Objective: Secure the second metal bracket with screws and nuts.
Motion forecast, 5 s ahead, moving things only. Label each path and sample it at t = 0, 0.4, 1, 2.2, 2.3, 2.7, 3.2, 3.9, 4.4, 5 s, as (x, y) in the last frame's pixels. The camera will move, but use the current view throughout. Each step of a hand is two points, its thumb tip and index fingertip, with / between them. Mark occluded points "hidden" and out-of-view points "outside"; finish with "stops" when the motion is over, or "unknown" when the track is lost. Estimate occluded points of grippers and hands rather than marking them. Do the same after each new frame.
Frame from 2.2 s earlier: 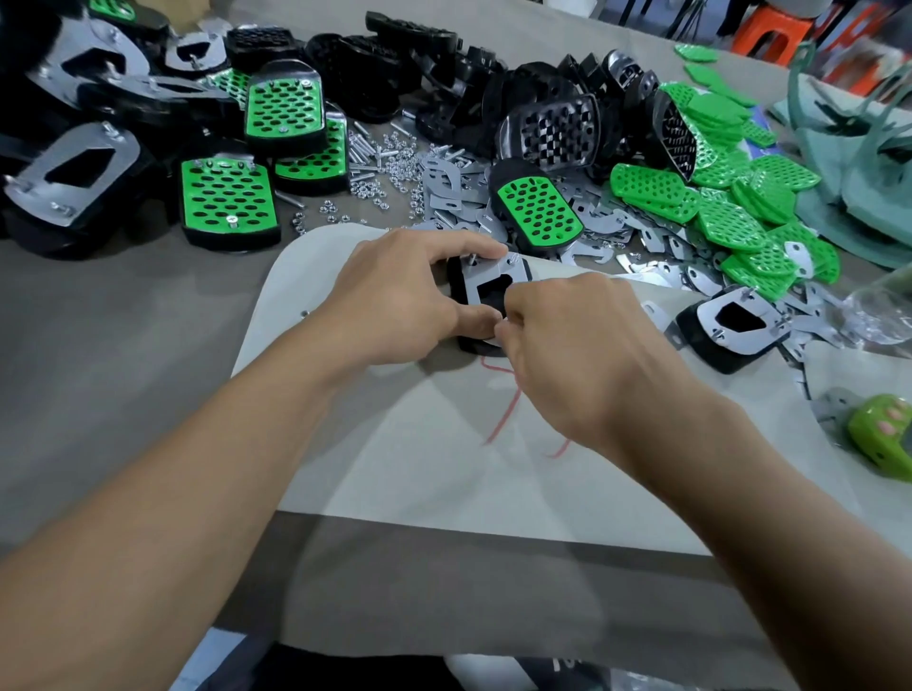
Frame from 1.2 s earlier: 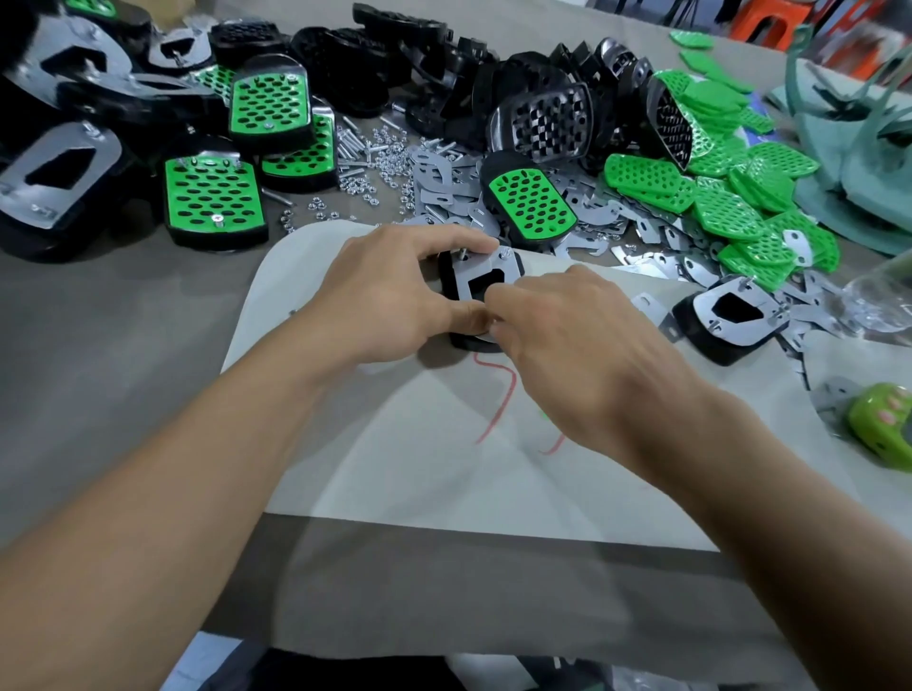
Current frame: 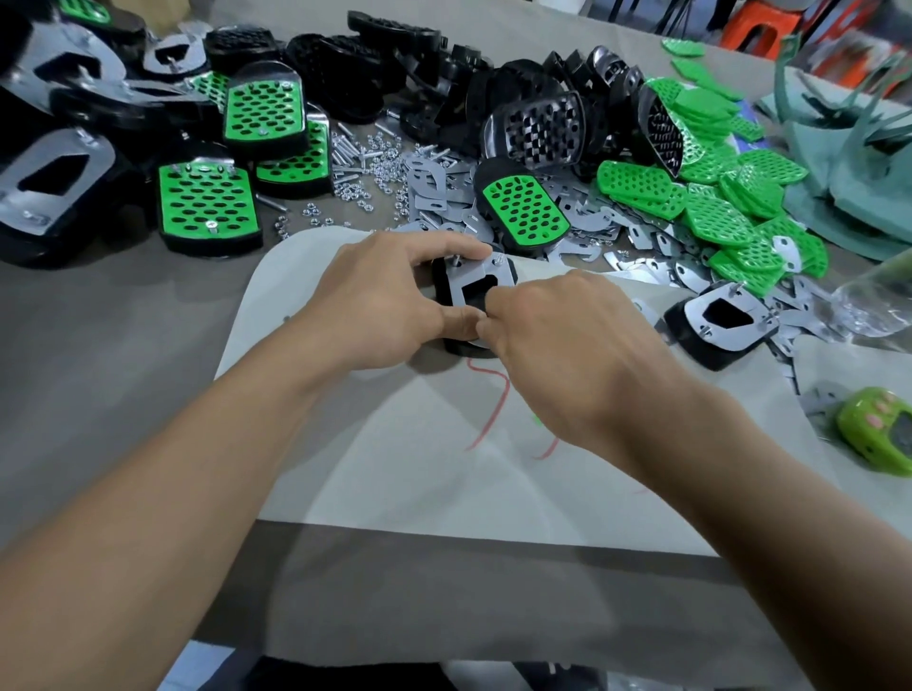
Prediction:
small silver nut: hidden hidden hidden (472, 230) (468, 221) (471, 217) (485, 213) (480, 226) (476, 234) (462, 252)
left hand: (497, 322)/(488, 246) (496, 323)/(491, 246) (493, 321)/(490, 247) (499, 330)/(482, 211) (493, 334)/(463, 192) (460, 237)/(453, 197) (488, 221)/(483, 192) (491, 233)/(488, 189) (459, 264)/(464, 224) (469, 261)/(477, 231)
right hand: (489, 312)/(505, 330) (506, 319)/(511, 335) (506, 334)/(501, 334) (482, 251)/(473, 232) (473, 239)/(467, 220) (476, 225)/(470, 207) (484, 226)/(489, 250) (475, 239)/(477, 241) (475, 245)/(478, 230) (466, 253)/(453, 244)

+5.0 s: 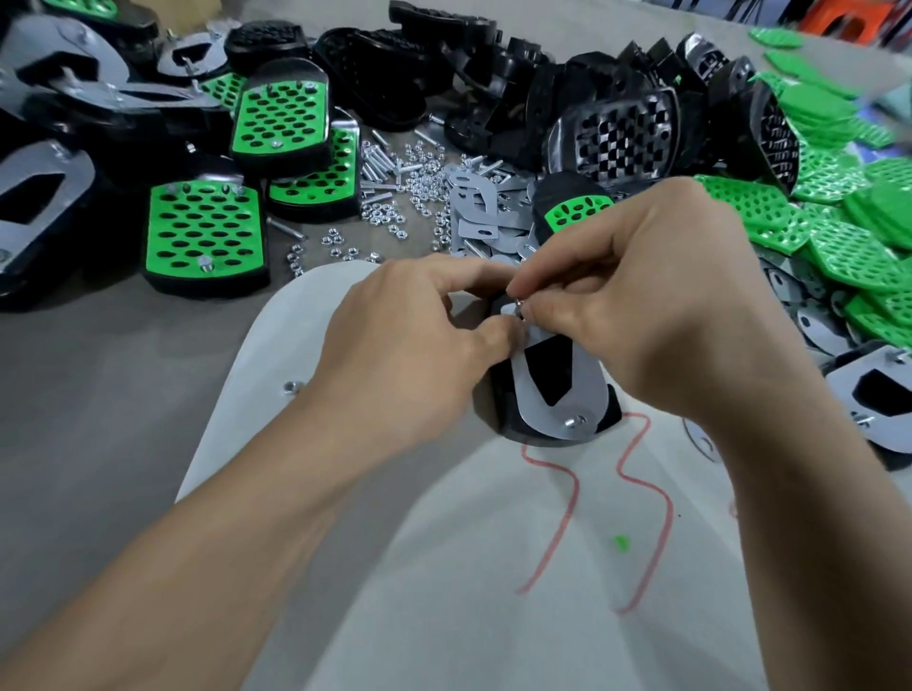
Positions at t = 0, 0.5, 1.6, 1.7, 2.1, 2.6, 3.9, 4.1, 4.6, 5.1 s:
small silver nut: (519, 303) (517, 305) (521, 309) (521, 310) (520, 308) (517, 307) (521, 307) (526, 304) (531, 301) (537, 298)
left hand: (527, 315)/(539, 275) (529, 320)/(534, 269) (519, 321)/(538, 291) (520, 318)/(538, 288) (527, 315)/(536, 276) (518, 318)/(535, 277) (527, 320)/(547, 293) (535, 316)/(518, 309) (538, 309)/(528, 302) (533, 304)/(546, 294)
right hand: (524, 303)/(508, 295) (524, 304)/(507, 300) (535, 302)/(506, 299) (537, 303)/(510, 303) (535, 312)/(533, 318) (534, 305)/(518, 308) (531, 315)/(533, 298) stops

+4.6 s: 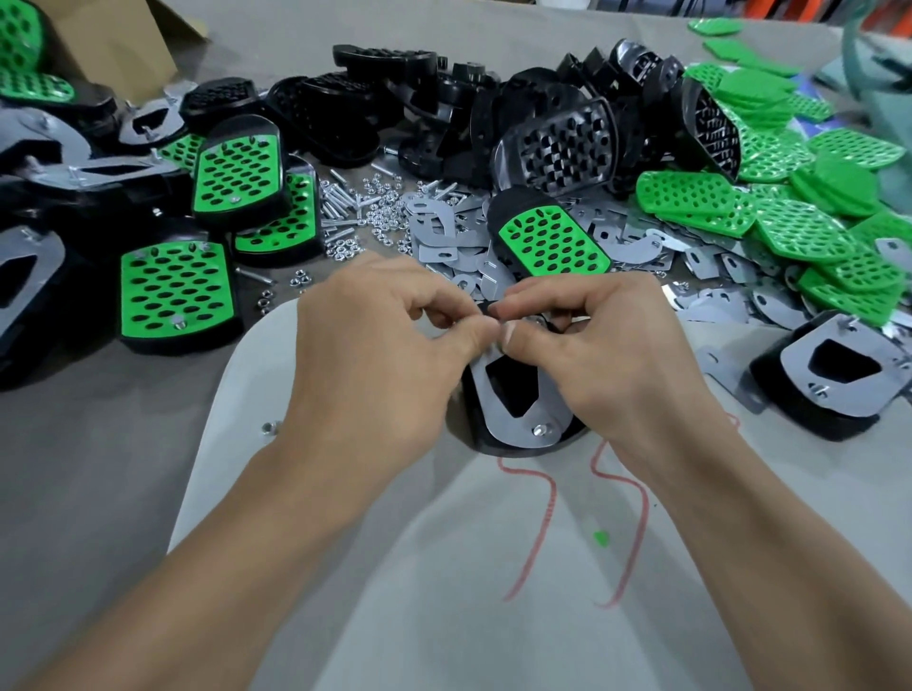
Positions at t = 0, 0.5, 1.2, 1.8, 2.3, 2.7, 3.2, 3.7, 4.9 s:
left hand: (496, 324)/(484, 320) (492, 320)/(500, 310) (488, 321)/(495, 315) (492, 322)/(496, 326) (493, 325)/(504, 318) (491, 326)/(503, 316) (505, 323)/(496, 311) stops

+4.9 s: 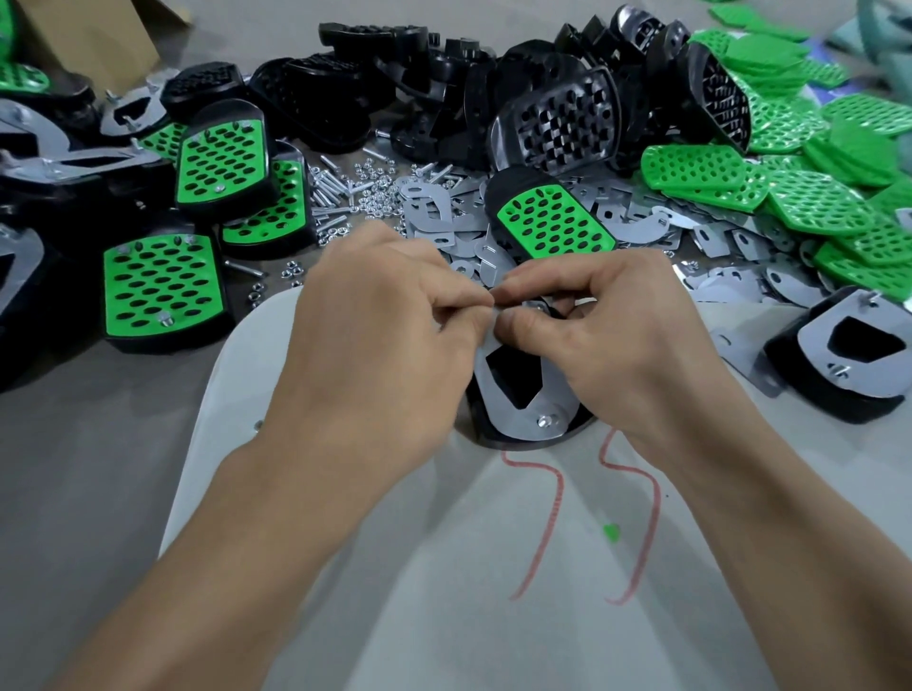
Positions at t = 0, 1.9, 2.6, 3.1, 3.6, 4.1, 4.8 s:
left hand: (484, 305)/(494, 299) (493, 300)/(504, 310) (452, 278)/(458, 244) (390, 214)/(402, 224) (421, 302)/(434, 302) (521, 369)/(472, 356) (581, 399)/(500, 329)
right hand: (491, 315)/(496, 301) (482, 316)/(494, 303) (491, 316)/(499, 303) (494, 245)/(470, 228) (395, 203)/(387, 196) (527, 260)/(515, 244) (536, 274)/(523, 246)

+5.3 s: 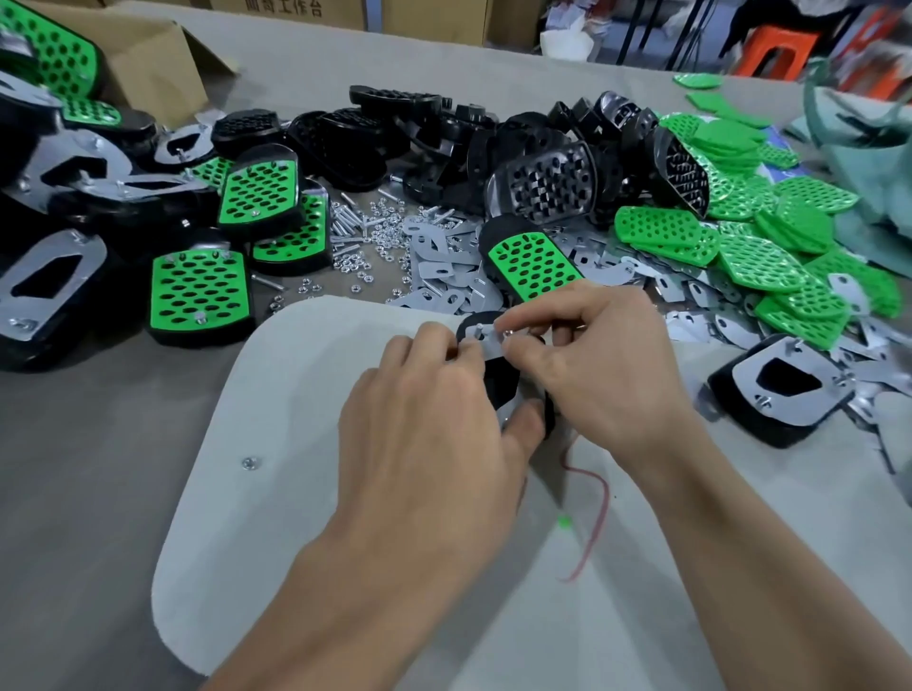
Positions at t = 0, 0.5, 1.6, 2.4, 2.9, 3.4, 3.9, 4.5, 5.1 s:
small silver nut: (506, 333) (505, 328) hidden hidden hidden hidden hidden (482, 328) (477, 330)
left hand: (536, 391)/(484, 378) (529, 407)/(476, 370) (539, 406)/(488, 355) (531, 407)/(479, 355) (536, 405)/(488, 355) (533, 408)/(482, 355) (537, 404)/(483, 348) (532, 401)/(487, 363) (540, 405)/(481, 352)
right hand: (510, 340)/(497, 322) (510, 328)/(505, 328) (486, 315)/(479, 325) (504, 317)/(471, 311) (486, 331)/(473, 323) (474, 323)/(479, 332) (491, 330)/(465, 321) (495, 323)/(476, 317) (489, 321)/(469, 323)

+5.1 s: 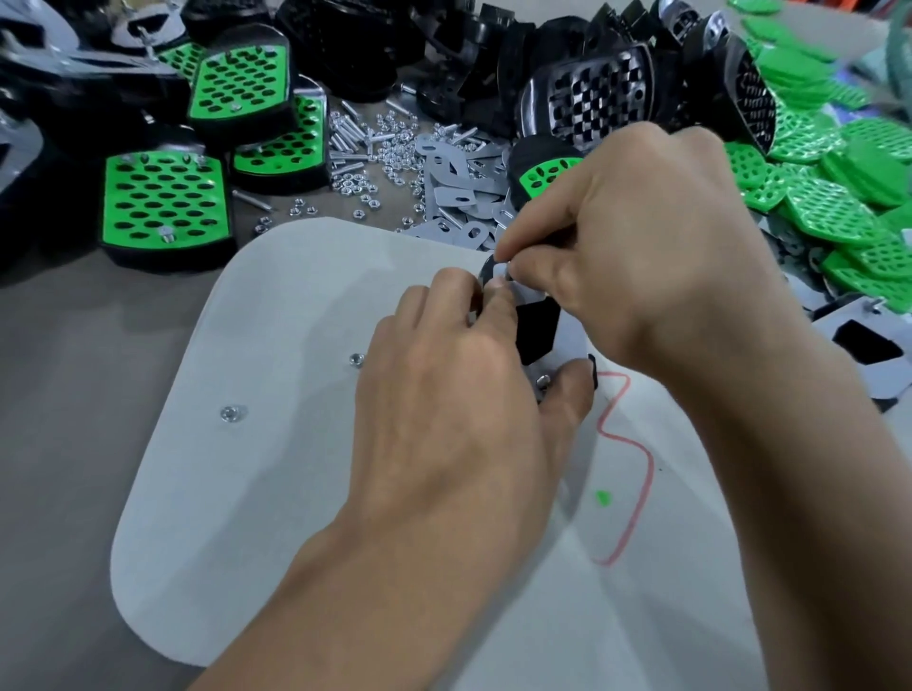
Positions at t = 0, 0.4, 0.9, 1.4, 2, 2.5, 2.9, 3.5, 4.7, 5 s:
small silver nut: (509, 266) (514, 256) (521, 243) (510, 262) stops
left hand: (582, 359)/(510, 295) (577, 356)/(510, 301) (574, 355)/(513, 305) (585, 348)/(524, 299) (583, 353)/(531, 321) (578, 357)/(528, 309) (578, 352)/(517, 305) stops
right hand: (524, 256)/(500, 256) (525, 253)/(499, 259) (535, 247)/(521, 237) (519, 265)/(500, 253) (527, 249)/(524, 264) (509, 253)/(513, 269) (533, 260)/(510, 253) (526, 263)/(502, 252) (532, 247)/(511, 253) (532, 248)/(510, 257)

